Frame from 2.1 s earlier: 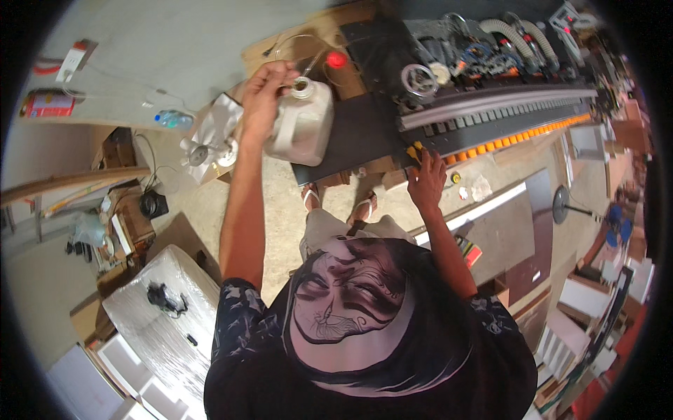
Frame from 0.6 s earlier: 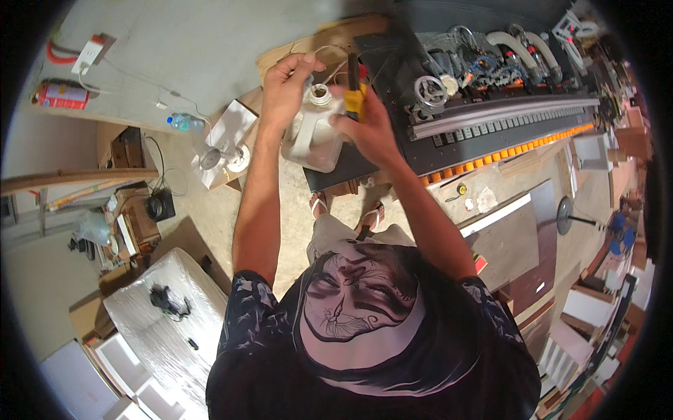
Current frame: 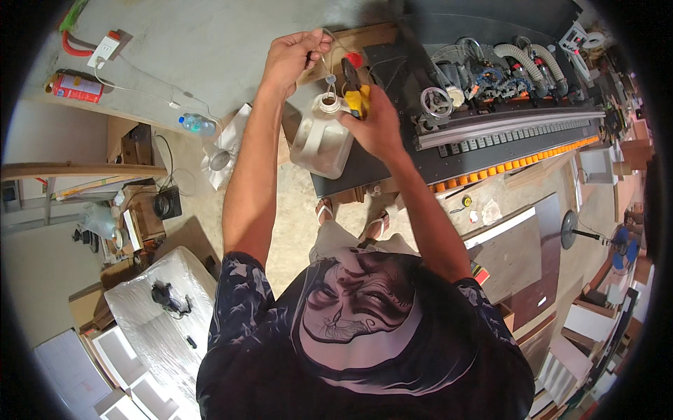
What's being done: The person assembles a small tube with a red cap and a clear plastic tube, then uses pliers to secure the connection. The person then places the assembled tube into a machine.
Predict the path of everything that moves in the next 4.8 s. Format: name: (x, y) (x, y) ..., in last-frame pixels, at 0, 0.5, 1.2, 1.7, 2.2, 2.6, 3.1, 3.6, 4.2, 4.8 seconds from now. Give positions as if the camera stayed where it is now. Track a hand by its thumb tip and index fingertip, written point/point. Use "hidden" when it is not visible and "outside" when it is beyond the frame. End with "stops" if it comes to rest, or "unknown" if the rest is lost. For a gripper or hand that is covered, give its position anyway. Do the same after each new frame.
yellow-handled pliers: (355, 93) (374, 119) (400, 126) (379, 134) (407, 162) (415, 158) (425, 160) stops
red cap: (353, 60) (353, 60) (353, 60) (353, 60) (353, 60) (353, 60) (353, 60) (366, 61) (361, 33) (352, 73)
clear plastic tube with connector: (325, 58) (319, 59) (323, 53) (317, 61) (310, 68) (306, 64) (301, 71) (337, 80) (312, 51) (344, 56)
left hand: (319, 30)/(327, 41) (323, 35)/(329, 45) (322, 31)/(330, 40) (322, 35)/(329, 44) (295, 43)/(304, 44) (290, 49)/(298, 46) (288, 49)/(292, 48) (325, 85)/(327, 83) (304, 56)/(302, 54) (335, 79)/(328, 75)
right hand: (343, 114)/(355, 96) (371, 139)/(385, 111) (367, 115)/(376, 104) (376, 148)/(389, 135) (399, 170)/(417, 161) (404, 161)/(415, 153) (335, 98)/(332, 88) (351, 72)/(346, 71) (323, 67)/(317, 66) (329, 113)/(325, 97)

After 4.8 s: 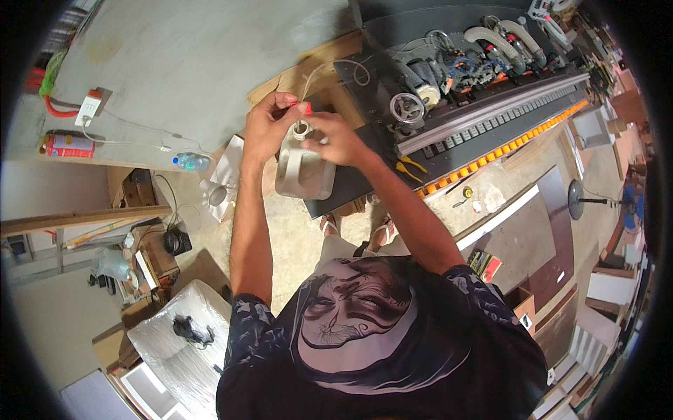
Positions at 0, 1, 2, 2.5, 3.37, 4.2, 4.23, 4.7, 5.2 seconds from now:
red cap: (302, 108) (320, 115) (327, 103) stops
left hand: (302, 106)/(296, 102) (303, 132)/(291, 122) stops
right hand: (305, 138)/(300, 123) (428, 74)/(426, 72) (454, 103)/(460, 101) (453, 106)/(459, 98) (452, 105)/(457, 99) (449, 105)/(456, 99) (448, 106)/(456, 100) (452, 105)/(456, 100) (454, 104)/(457, 100)

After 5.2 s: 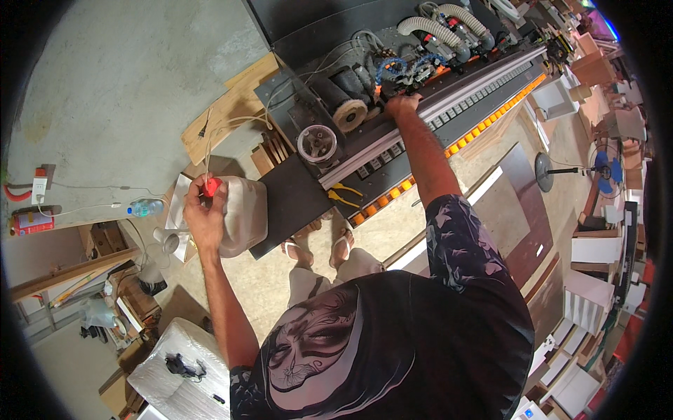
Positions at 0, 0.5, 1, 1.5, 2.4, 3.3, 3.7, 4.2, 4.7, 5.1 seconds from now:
left hand: (222, 187)/(211, 178) (218, 183)/(210, 177) (209, 181)/(210, 177) stops
right hand: (390, 108)/(394, 102) (388, 108)/(394, 105) (391, 108)/(396, 105) (390, 107)/(394, 105) (382, 109)/(390, 103) (384, 112)/(391, 106) (386, 112)/(392, 105) (379, 117)/(390, 107) (384, 107)/(392, 103) (371, 112)/(390, 102)

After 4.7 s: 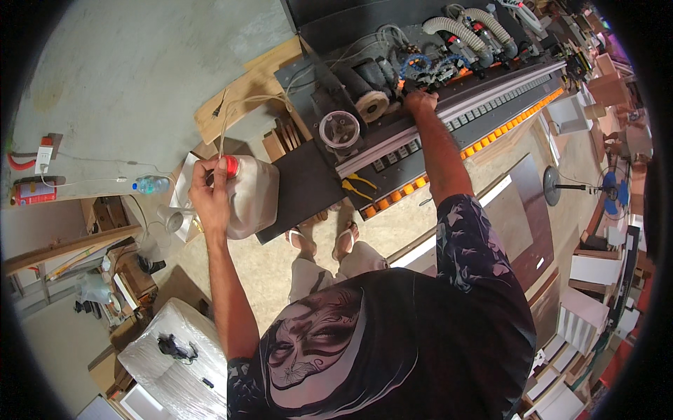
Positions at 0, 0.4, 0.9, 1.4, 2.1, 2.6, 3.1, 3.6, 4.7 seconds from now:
right hand: (404, 103)/(413, 100) (391, 106)/(411, 98) (400, 97)/(413, 92) (396, 92)/(402, 83) (399, 96)/(403, 92) (409, 107)/(412, 102) stops

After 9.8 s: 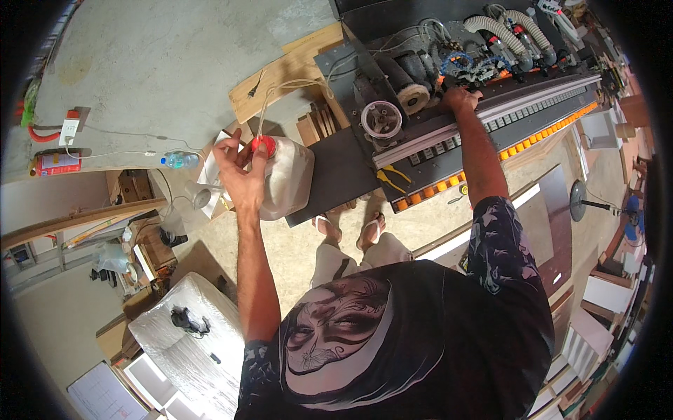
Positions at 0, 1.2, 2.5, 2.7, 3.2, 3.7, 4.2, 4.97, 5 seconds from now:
red cap: (264, 146) (264, 125) (260, 145) (259, 148) (254, 144) (254, 150) (251, 141) (248, 142) (258, 145)
clear plastic tube with connector: (265, 103) (277, 93) (273, 101) (266, 117) (269, 113) (277, 81) (274, 96) (269, 118) (269, 119)
left hand: (259, 146)/(249, 145) (270, 147)/(220, 131) (264, 147)/(249, 135) (268, 149)/(253, 136) (269, 148)/(254, 133) (261, 147)/(242, 137) stops

